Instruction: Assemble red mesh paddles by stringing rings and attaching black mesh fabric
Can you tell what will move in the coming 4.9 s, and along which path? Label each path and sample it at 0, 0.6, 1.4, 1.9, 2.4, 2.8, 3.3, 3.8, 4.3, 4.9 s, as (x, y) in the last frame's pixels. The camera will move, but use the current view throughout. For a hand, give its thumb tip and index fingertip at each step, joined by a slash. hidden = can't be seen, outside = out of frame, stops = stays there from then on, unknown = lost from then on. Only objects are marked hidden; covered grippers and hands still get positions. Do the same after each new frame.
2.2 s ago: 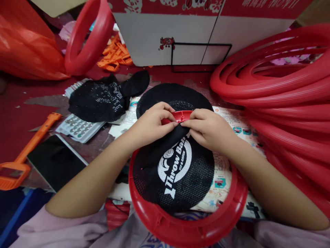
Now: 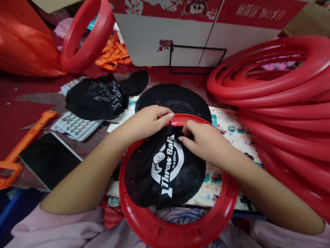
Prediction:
red plastic ring: (178, 233) (179, 240) (178, 233) (176, 235) (176, 237) (176, 237) (177, 236) (173, 238) (173, 240) (174, 237)
left hand: (173, 115)/(173, 120) (174, 116)/(178, 115) (175, 124)/(173, 128) (173, 121)/(171, 125) (174, 120)/(171, 124) (173, 120)/(170, 124) (172, 123)/(171, 125) (174, 120)/(172, 123) (176, 128)/(174, 129) (177, 123)/(172, 127)
right hand: (181, 138)/(183, 135) (190, 136)/(179, 126) (190, 129)/(179, 130) (187, 129)/(179, 130) (189, 127)/(179, 127) (186, 128)/(178, 126) (189, 131)/(180, 127) (192, 140)/(179, 140) (189, 134)/(184, 133) (188, 132)/(183, 128)

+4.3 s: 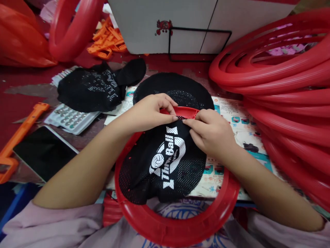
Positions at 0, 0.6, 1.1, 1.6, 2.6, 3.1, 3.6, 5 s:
red plastic ring: (176, 231) (177, 228) (178, 229) (177, 231) (178, 228) (178, 225) (176, 216) (184, 230)
black mesh with white Throw Ball logo: (165, 161) (166, 157) (164, 160) (164, 162) (167, 158) (169, 158) (166, 153) (164, 169)
left hand: (176, 118)/(174, 120) (177, 113)/(173, 118) (176, 106)/(175, 109) (181, 120)/(178, 122) (182, 120)/(190, 110) (180, 122)/(194, 119) (172, 113)/(181, 99) (177, 113)/(171, 117)
right hand: (191, 124)/(185, 123) (190, 122)/(183, 119) (194, 130)/(189, 131) (194, 125)/(188, 125) (204, 118)/(194, 108) (204, 119)/(194, 110) (197, 133)/(197, 139) (197, 131)/(183, 124)

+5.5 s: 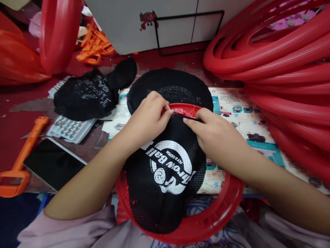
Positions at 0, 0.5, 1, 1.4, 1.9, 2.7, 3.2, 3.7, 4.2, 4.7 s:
red plastic ring: (187, 229) (188, 232) (191, 239) (191, 243) (193, 240) (195, 239) (195, 237) (209, 220) (177, 237) (178, 243)
black mesh with white Throw Ball logo: (165, 169) (165, 174) (164, 179) (165, 181) (165, 179) (165, 178) (167, 178) (169, 167) (177, 177) (180, 179)
left hand: (171, 110)/(168, 113) (165, 115)/(165, 119) (170, 114)/(174, 112) (176, 121)/(177, 124) (176, 114)/(175, 119) (178, 122)/(188, 118) (179, 124)/(191, 121) (170, 113)/(174, 100) (163, 114)/(163, 113) (172, 110)/(171, 113)
right hand: (197, 126)/(185, 123) (190, 127)/(184, 127) (185, 131)/(181, 129) (187, 128)/(180, 125) (188, 123)/(183, 122) (200, 120)/(191, 113) (200, 117)/(192, 109) (195, 125)/(197, 130) (183, 143)/(185, 143) (197, 138)/(197, 132)

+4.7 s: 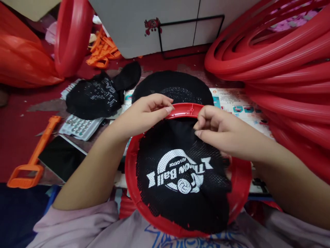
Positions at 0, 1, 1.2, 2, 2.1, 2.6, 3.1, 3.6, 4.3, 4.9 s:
red plastic ring: (178, 231) (180, 226) (181, 226) (185, 226) (186, 226) (188, 228) (189, 228) (189, 230) (186, 229) (191, 227)
black mesh with white Throw Ball logo: (180, 174) (182, 172) (182, 172) (191, 168) (191, 169) (191, 172) (192, 171) stops
left hand: (174, 109)/(173, 112) (174, 112)/(169, 119) (173, 111)/(169, 116) (168, 113)/(167, 118) (168, 116)/(166, 119) (180, 118)/(180, 119) (179, 113)/(175, 117) (177, 114)/(174, 117) (176, 114)/(185, 109) (179, 118)/(191, 113)
right hand: (197, 135)/(197, 129) (194, 127)/(181, 122) (194, 126)/(182, 121) (197, 123)/(189, 122) (198, 123)/(188, 123) (196, 125)/(188, 128) (194, 122)/(188, 123) (193, 122)/(186, 122) (198, 117)/(189, 114) (201, 111)/(191, 102)

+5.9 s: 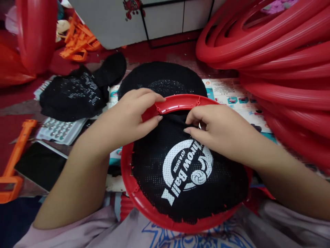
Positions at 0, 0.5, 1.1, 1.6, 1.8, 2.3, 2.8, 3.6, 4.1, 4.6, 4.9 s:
red plastic ring: (184, 227) (186, 231) (183, 227) (183, 229) (183, 230) (177, 231) (177, 231) (177, 231) (177, 231) (185, 241) (182, 240)
black mesh with white Throw Ball logo: (188, 167) (188, 169) (188, 165) (187, 166) (186, 168) (181, 170) (182, 170) (185, 170) (185, 169) (187, 170) (184, 172)
left hand: (161, 116)/(166, 105) (168, 118)/(167, 118) (162, 105)/(159, 109) (163, 106)/(159, 112) (163, 104)/(162, 107) (177, 124)/(179, 132) (177, 125)/(181, 133) (174, 126)/(174, 136) (161, 108)/(162, 113) (167, 112)/(175, 112) (161, 123)/(168, 115)
right hand: (189, 128)/(189, 128) (192, 118)/(181, 119) (186, 121)/(179, 129) (189, 120)/(178, 126) (187, 114)/(180, 116) (178, 117)/(186, 137) (173, 123)/(187, 137) (178, 120)/(187, 137) (181, 126)/(189, 135) (192, 124)/(181, 118) (189, 148)/(182, 126)

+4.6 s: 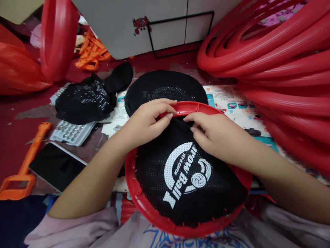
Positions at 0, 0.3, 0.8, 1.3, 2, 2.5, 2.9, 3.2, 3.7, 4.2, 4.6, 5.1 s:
red plastic ring: (186, 231) (183, 233) (184, 233) (184, 234) (186, 234) (192, 229) (191, 232) (189, 229) (188, 230) (186, 229) (185, 229) (185, 225)
black mesh with white Throw Ball logo: (188, 172) (186, 173) (185, 174) (185, 173) (185, 173) (190, 171) (188, 176) (188, 174) (188, 172) (189, 172) (190, 172) (183, 168)
left hand: (171, 116)/(178, 117) (165, 126)/(171, 119) (173, 123)/(171, 124) (171, 112)/(166, 115) (172, 113)/(176, 103) (179, 122)/(182, 107) (177, 121)/(174, 123) (175, 116)/(171, 120) (175, 113)/(171, 117) (175, 114)/(172, 118) (176, 114)/(172, 119) (156, 119)/(154, 121)
right hand: (193, 128)/(183, 122) (191, 151)/(184, 129) (193, 127)/(183, 122) (189, 125)/(183, 124) (193, 117)/(185, 112) (194, 111)/(184, 99) (191, 113)/(177, 98) (191, 112)/(177, 96) (192, 111)/(180, 92) (192, 109)/(186, 92) (194, 111)/(187, 98) (203, 133)/(203, 134)

